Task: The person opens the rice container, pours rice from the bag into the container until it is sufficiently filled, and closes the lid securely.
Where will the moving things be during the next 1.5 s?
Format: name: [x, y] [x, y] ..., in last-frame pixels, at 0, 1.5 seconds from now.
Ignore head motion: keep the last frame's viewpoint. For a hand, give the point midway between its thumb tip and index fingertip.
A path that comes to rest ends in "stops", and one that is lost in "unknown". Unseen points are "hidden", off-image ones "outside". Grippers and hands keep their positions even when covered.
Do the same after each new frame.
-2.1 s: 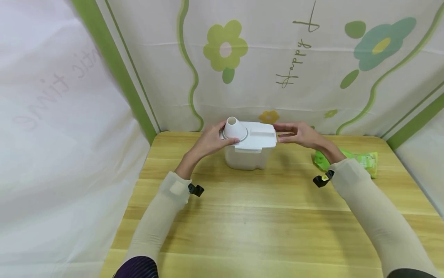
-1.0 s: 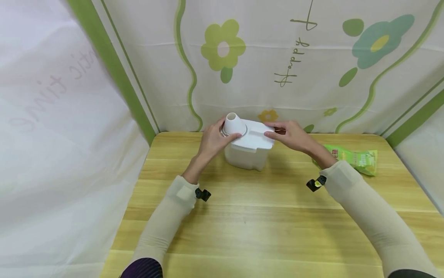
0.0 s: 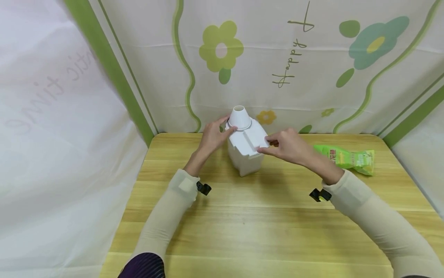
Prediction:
left hand: [233, 121] [238, 131]

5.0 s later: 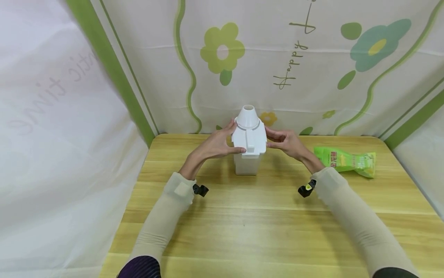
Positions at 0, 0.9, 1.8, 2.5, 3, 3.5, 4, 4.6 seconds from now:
right hand: [266, 137] [264, 136] [265, 132] [251, 116] [247, 118] [254, 118] [261, 123] [267, 131]

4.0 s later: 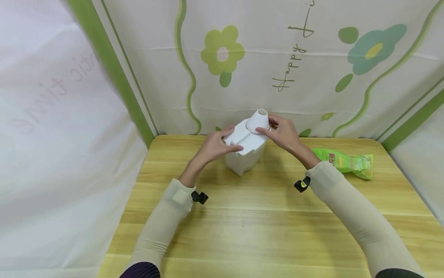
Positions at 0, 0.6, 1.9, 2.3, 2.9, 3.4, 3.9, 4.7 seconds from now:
left hand: [238, 138] [231, 132] [232, 130] [235, 133] stops
right hand: [260, 124] [266, 132] [272, 140] [276, 139] [276, 138] [276, 138] [275, 139] [273, 142]

